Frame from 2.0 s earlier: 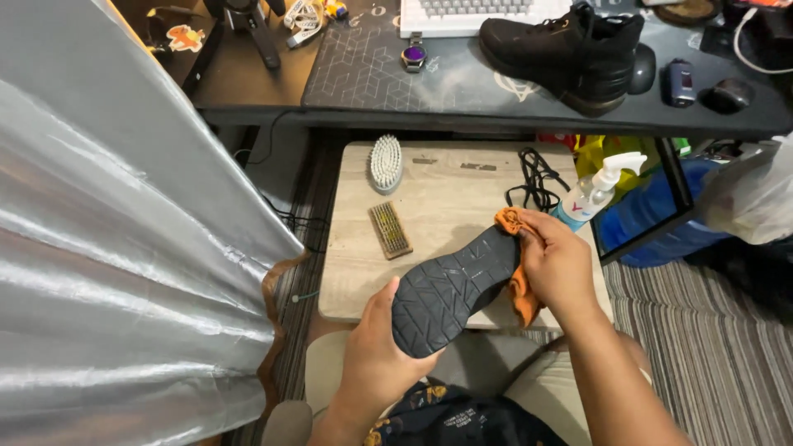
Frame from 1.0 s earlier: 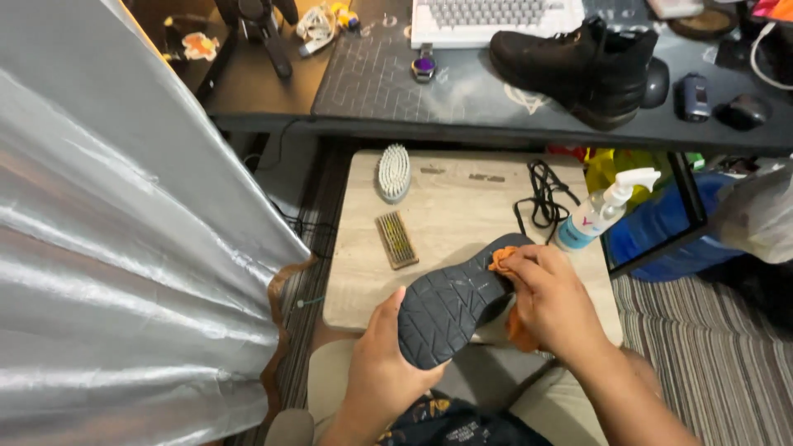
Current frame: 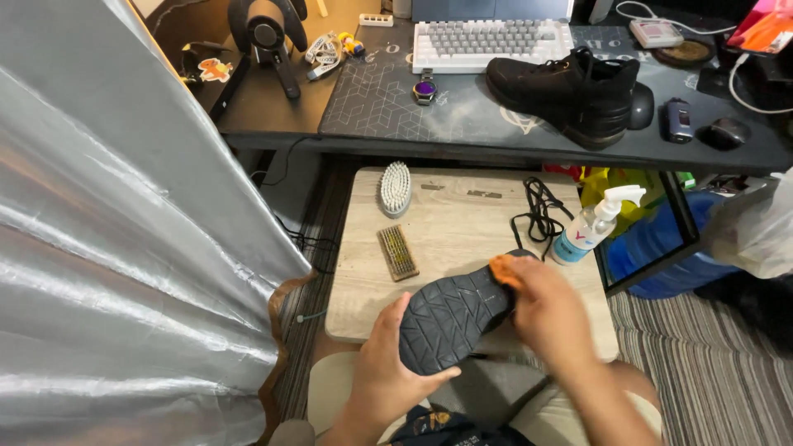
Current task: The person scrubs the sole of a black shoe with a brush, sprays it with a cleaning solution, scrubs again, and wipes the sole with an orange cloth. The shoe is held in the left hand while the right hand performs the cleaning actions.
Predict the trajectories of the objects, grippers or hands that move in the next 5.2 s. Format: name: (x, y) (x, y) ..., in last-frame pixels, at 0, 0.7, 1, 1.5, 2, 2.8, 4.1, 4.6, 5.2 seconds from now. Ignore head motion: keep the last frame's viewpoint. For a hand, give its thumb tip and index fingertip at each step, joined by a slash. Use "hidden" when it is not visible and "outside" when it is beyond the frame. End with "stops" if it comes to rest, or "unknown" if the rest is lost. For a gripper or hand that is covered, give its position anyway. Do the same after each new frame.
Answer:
black shoe without laces: (461, 310) (463, 305) (471, 296) (473, 296) (474, 295) (478, 296) (461, 312) (466, 316) (470, 325)
orange cloth: (504, 271) (490, 286) (429, 349) (454, 340) (470, 323) (501, 323) (499, 317) (533, 344) (549, 364)
left hand: (456, 371)/(407, 295) (458, 365)/(405, 298) (452, 365)/(402, 297) (455, 359)/(405, 295) (464, 359)/(408, 295) (473, 358)/(414, 294) (477, 372)/(448, 274) (476, 371)/(439, 283) (487, 383)/(448, 291)
right hand: (522, 286)/(506, 262) (500, 296)/(490, 286) (441, 359)/(428, 347) (466, 357)/(449, 344) (482, 332)/(475, 317) (524, 353)/(500, 311) (509, 325)/(493, 293) (539, 323)/(520, 300) (541, 324)/(529, 302)

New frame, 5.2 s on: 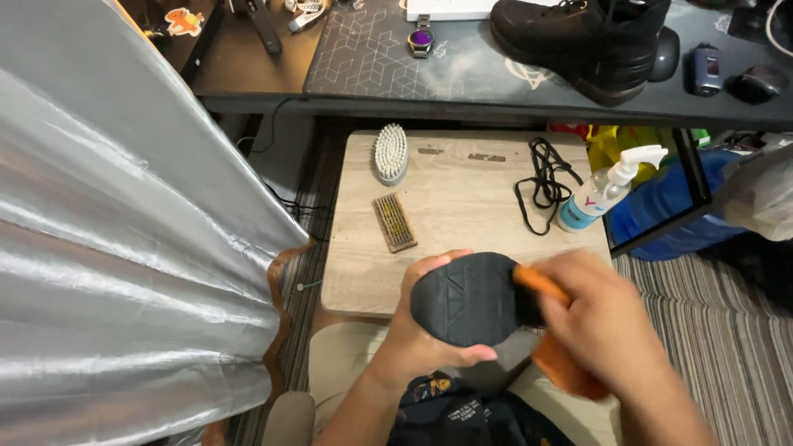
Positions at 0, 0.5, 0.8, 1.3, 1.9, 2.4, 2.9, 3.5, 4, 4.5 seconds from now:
orange cloth: (553, 334) (534, 324) (505, 282) (499, 283) (491, 287) (553, 281) (520, 277) (510, 288) (546, 320) (544, 327)
left hand: (488, 357)/(447, 263) (478, 347)/(434, 263) (487, 359)/(438, 269) (489, 360)/(442, 267) (485, 354)/(438, 265) (492, 354)/(447, 263) (472, 339)/(421, 261) (478, 348)/(425, 267) (480, 350)/(430, 272) (482, 353)/(427, 276)
right hand: (545, 294)/(533, 271) (532, 305)/(527, 285) (508, 289)/(495, 260) (504, 287)/(484, 270) (494, 292)/(473, 275) (555, 256)/(569, 241) (525, 290)/(514, 270) (508, 290)/(495, 265) (539, 304)/(516, 279) (535, 302)/(517, 280)

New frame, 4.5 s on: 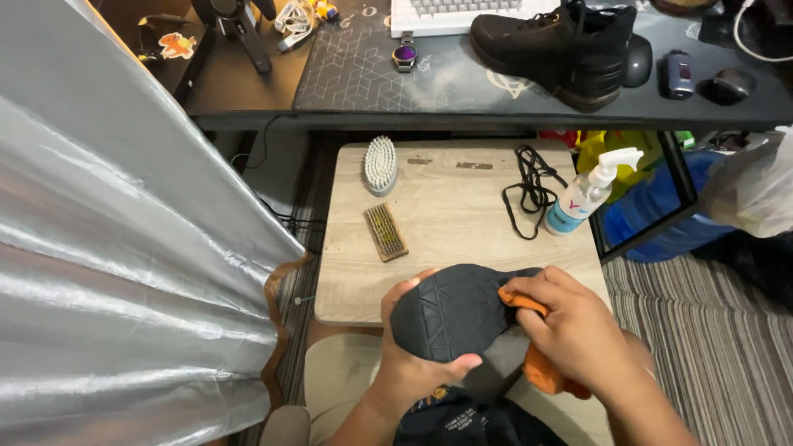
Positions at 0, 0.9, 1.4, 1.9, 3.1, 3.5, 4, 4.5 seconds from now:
orange cloth: (535, 332) (533, 328) (521, 323) (529, 331) (520, 307) (531, 320) (521, 303) (498, 317)
right hand: (526, 307)/(507, 286) (519, 305)/(513, 293) (504, 295)/(494, 281) (512, 299)/(506, 291) (516, 303)/(495, 287) (520, 303)/(503, 289) (511, 302)/(501, 287) (500, 323)/(493, 312)

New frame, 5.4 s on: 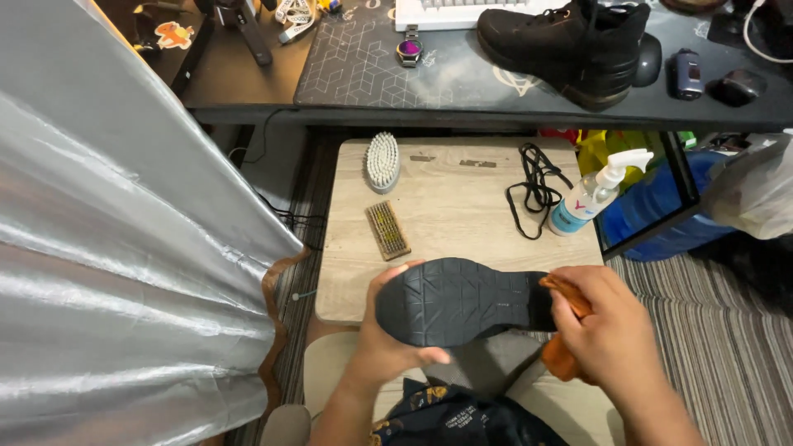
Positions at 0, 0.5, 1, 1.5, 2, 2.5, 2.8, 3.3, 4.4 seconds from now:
black shoe without laces: (466, 301) (468, 300) (475, 308) (474, 309) (478, 301) (460, 289) (465, 285) (463, 285) (457, 286)
orange cloth: (565, 322) (533, 324) (520, 330) (520, 345) (567, 331) (527, 303) (501, 274) (496, 289) (549, 302)
left hand: (441, 362)/(403, 273) (444, 363)/(412, 258) (472, 374)/(433, 278) (473, 370)/(433, 279) (473, 364)/(432, 277) (433, 347)/(408, 263) (463, 325)/(456, 265) (459, 318)/(455, 263) (443, 298)/(455, 263)
right hand: (561, 301)/(555, 276) (520, 316)/(518, 297) (509, 323)/(505, 307) (509, 322)/(503, 308) (557, 298)/(557, 288) (538, 277)/(522, 256) (483, 289)/(486, 271) (494, 287)/(495, 274) (472, 258)/(471, 256)

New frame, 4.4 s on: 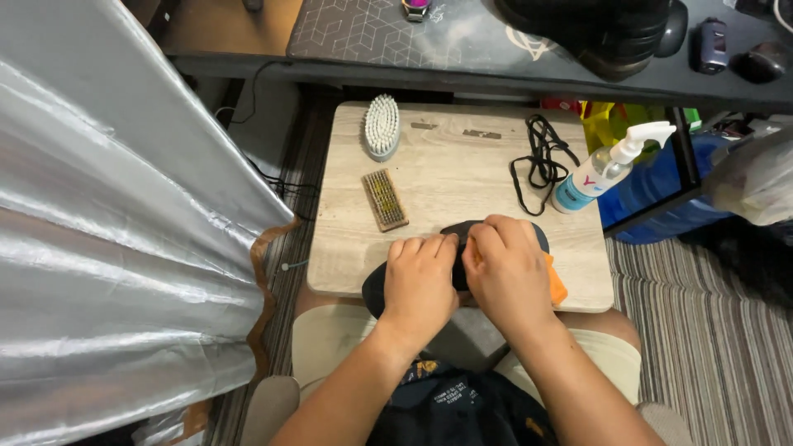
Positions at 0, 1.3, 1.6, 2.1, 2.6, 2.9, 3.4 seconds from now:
black shoe without laces: (456, 263) (468, 249) (466, 236) stops
orange cloth: (553, 282) (554, 315) (549, 317) (531, 328) (508, 335) (498, 334) (523, 333)
left hand: (442, 275)/(455, 239) (483, 297)/(476, 241) (476, 268)/(489, 238) (543, 324)/(524, 295) (511, 298)/(517, 284) (513, 297)/(490, 301) (484, 298)/(501, 258)
right hand: (475, 234)/(474, 233) (577, 260)/(572, 264) (573, 256)/(568, 264) (550, 279)/(547, 275) (528, 306)/(521, 273) (521, 296)/(501, 290) (549, 279)/(527, 286)

